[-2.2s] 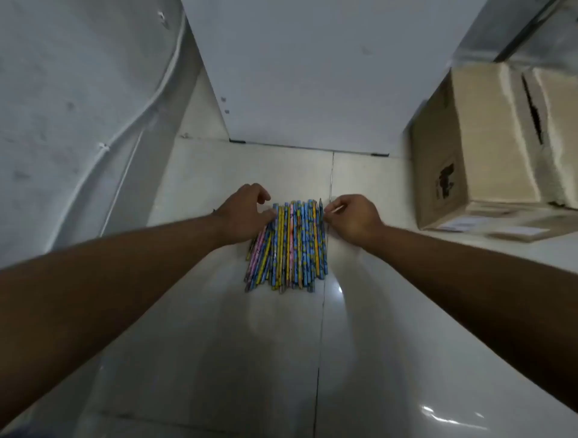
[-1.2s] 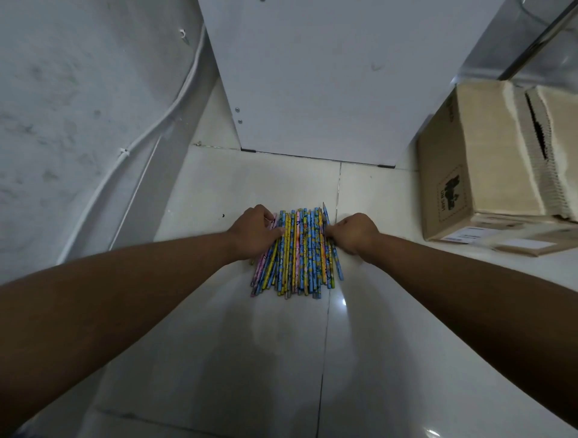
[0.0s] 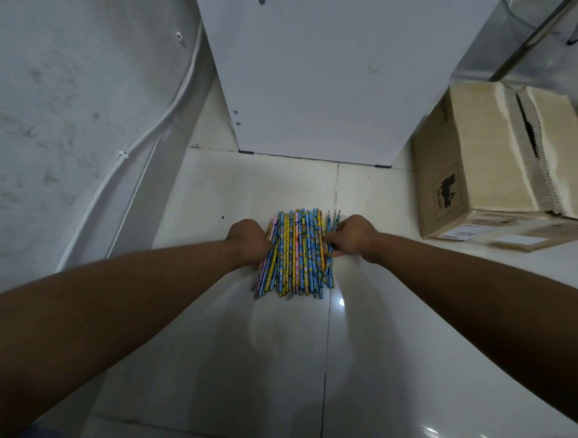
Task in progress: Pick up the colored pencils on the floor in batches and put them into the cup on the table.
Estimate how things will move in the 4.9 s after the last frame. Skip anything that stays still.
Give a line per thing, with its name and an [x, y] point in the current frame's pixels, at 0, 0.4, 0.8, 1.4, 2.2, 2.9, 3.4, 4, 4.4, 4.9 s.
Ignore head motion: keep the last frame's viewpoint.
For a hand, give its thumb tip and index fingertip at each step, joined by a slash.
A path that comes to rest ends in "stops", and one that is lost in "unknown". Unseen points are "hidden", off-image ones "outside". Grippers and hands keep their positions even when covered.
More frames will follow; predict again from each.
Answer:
bunch of yellow, pink and blue pencils: hidden hidden hidden [302, 249] [333, 236] [299, 227] [303, 221] [297, 217] [296, 208] [322, 158]
left hand: [269, 245]/[262, 251] [275, 239]/[264, 249] [275, 242]/[265, 252] [290, 232]/[280, 242] [283, 218]/[281, 236] [288, 195]/[297, 192] [297, 190]/[311, 201] [301, 188]/[306, 206] [299, 175]/[306, 191] [255, 117]/[312, 142]
right hand: [324, 238]/[330, 245] [316, 244]/[328, 245] [314, 243]/[327, 246] [318, 242]/[326, 247] [329, 221]/[324, 235] [291, 207]/[282, 229] [291, 209]/[289, 222] [286, 209]/[277, 223] [287, 206]/[286, 213] [312, 135]/[293, 156]

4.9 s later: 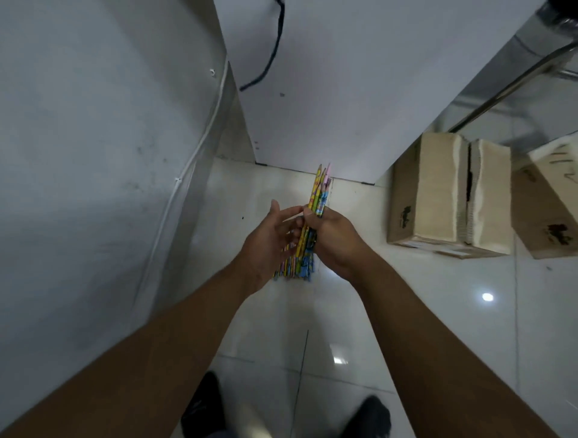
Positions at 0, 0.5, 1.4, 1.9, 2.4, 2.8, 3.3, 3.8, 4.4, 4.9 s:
bunch of yellow, pink and blue pencils: [312, 217] [411, 121] hidden hidden hidden hidden hidden hidden hidden hidden
left hand: [276, 203]/[307, 211] [270, 53]/[328, 99] unknown
right hand: [306, 211]/[295, 219] [412, 60]/[380, 74] unknown

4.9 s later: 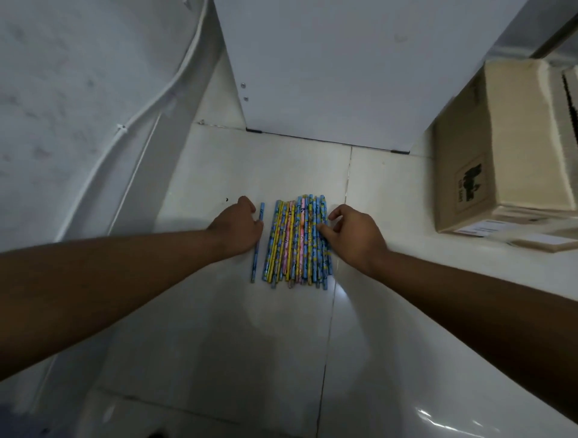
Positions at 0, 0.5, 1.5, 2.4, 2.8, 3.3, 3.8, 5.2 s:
bunch of blue patterned pencils: hidden [330, 240] [344, 233] [344, 226] [317, 220] [339, 190] [341, 178] hidden
left hand: [261, 219]/[251, 212] [262, 235]/[254, 235] [287, 220]/[279, 231] [281, 198]/[289, 209] [309, 220]/[318, 230] [311, 217]/[320, 234] [310, 180]/[321, 207] unknown
right hand: [320, 223]/[332, 222] [322, 222]/[336, 233] [316, 230]/[332, 234] [331, 201]/[322, 204] [296, 191]/[295, 208] [332, 165]/[322, 179] [345, 140]/[332, 151] unknown

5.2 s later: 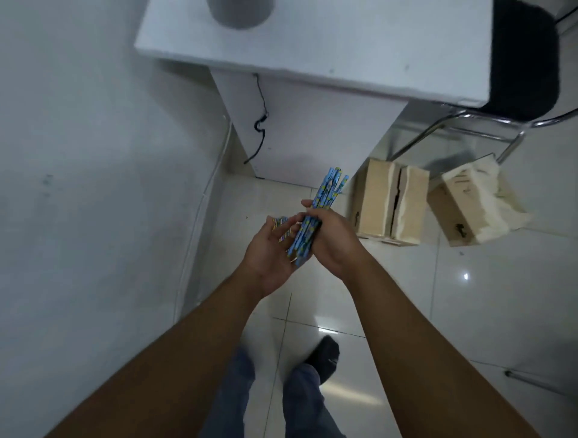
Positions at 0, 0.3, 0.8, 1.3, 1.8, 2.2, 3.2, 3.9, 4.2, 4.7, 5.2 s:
bunch of blue patterned pencils: [316, 217] [326, 137] outside outside outside outside hidden hidden hidden hidden hidden
left hand: [271, 217]/[299, 222] [266, 173]/[295, 177] [195, 1]/[221, 22] outside/[228, 7] outside/[235, 3] [229, 31]/[248, 47] [246, 241]/[263, 247] [257, 248]/[265, 255] [263, 236]/[264, 240] [280, 218]/[270, 227] [278, 234]/[268, 235]
right hand: [306, 214]/[299, 206] [315, 134]/[302, 124] outside outside outside outside [306, 236]/[306, 227] [292, 259]/[296, 256] [298, 251]/[300, 247] [299, 232]/[305, 233] [292, 236]/[295, 239]

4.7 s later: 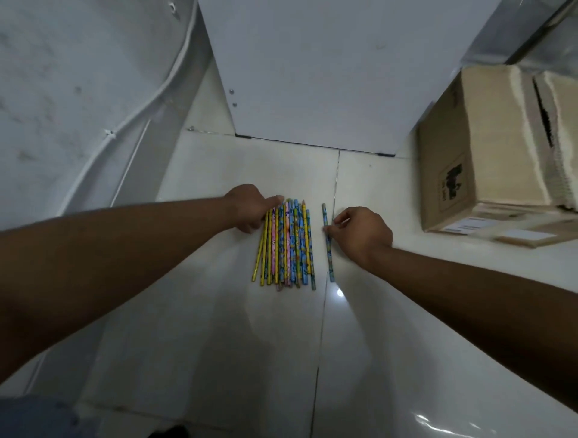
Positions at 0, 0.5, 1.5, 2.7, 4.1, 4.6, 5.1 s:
bunch of yellow and blue pencils: hidden [319, 245] [322, 239] [316, 239] [299, 221] [303, 218] [301, 216]
left hand: [284, 196]/[263, 221] [281, 227]/[260, 236] [283, 234]/[265, 235] [283, 234]/[273, 233] [293, 187]/[303, 197] [303, 186]/[299, 197] [305, 180]/[313, 200]
right hand: [324, 225]/[337, 228] [309, 234]/[317, 240] [308, 228]/[319, 240] [314, 224]/[311, 234] [290, 200]/[278, 212] [287, 205]/[282, 216] [282, 209]/[275, 203]

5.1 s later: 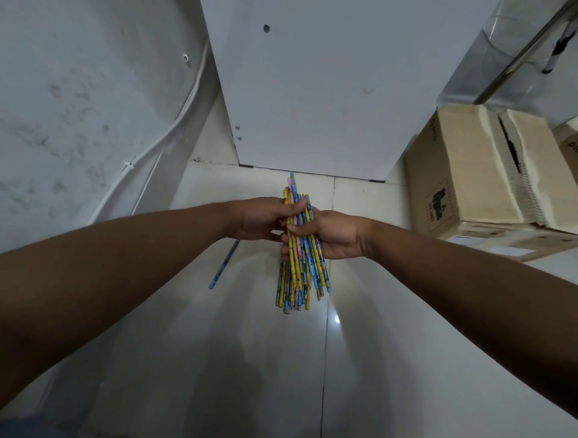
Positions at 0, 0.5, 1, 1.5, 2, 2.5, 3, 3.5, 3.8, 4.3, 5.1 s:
bunch of yellow and blue pencils: [303, 237] [298, 225] [313, 111] hidden hidden hidden hidden hidden hidden hidden hidden
left hand: [307, 203]/[314, 222] [299, 187]/[306, 202] outside unknown
right hand: [287, 230]/[279, 225] [291, 223]/[283, 228] [296, 55]/[268, 71] unknown

